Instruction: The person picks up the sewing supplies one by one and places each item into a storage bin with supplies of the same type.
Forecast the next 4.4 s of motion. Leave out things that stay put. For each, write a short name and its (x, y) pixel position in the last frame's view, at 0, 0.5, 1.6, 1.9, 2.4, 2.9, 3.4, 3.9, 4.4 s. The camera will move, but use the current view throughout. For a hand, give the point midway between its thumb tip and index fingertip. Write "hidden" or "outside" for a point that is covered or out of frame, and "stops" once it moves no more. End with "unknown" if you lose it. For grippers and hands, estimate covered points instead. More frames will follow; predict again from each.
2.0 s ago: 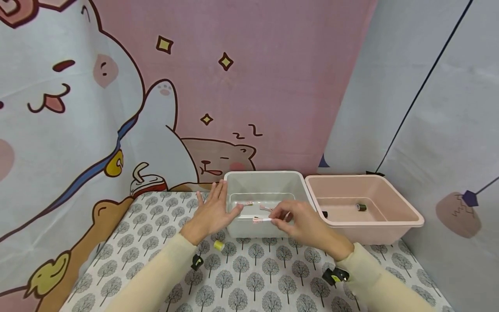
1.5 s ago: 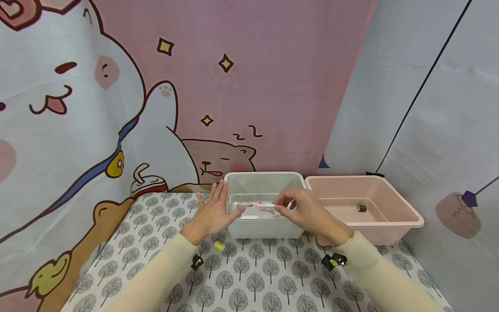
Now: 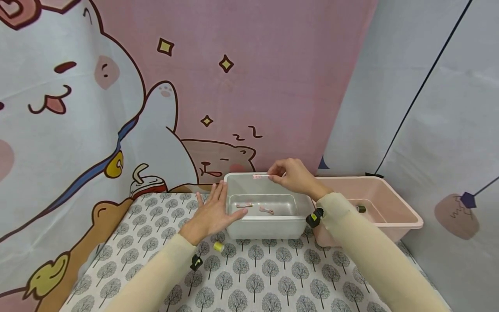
small pink seam ripper: (262, 176) (261, 172) (264, 204) stops
right hand: (274, 178) (273, 173) (276, 182) (275, 191) (270, 214) (255, 239) (241, 253) (230, 254) (225, 255)

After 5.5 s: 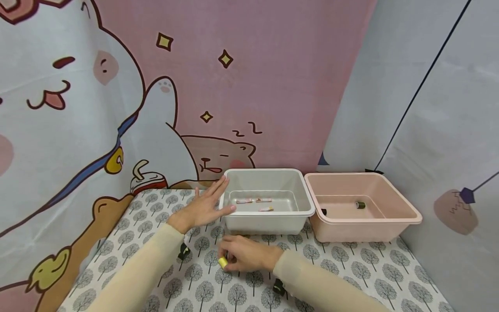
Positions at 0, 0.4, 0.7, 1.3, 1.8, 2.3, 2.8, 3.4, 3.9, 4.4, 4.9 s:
yellow thread spool: (223, 262) (225, 266) (228, 263) (237, 252) (252, 239) (265, 227) (274, 214) (291, 198) (302, 188) (315, 179) (325, 174)
right hand: (227, 267) (229, 271) (229, 268) (239, 258) (254, 244) (268, 231) (277, 218) (295, 201) (306, 191) (320, 182) (328, 177)

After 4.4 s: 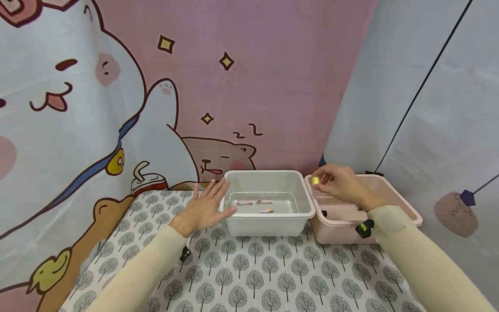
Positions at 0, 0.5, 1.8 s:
yellow thread spool: (315, 180) (325, 175) (331, 210)
right hand: (320, 184) (328, 178) (330, 179)

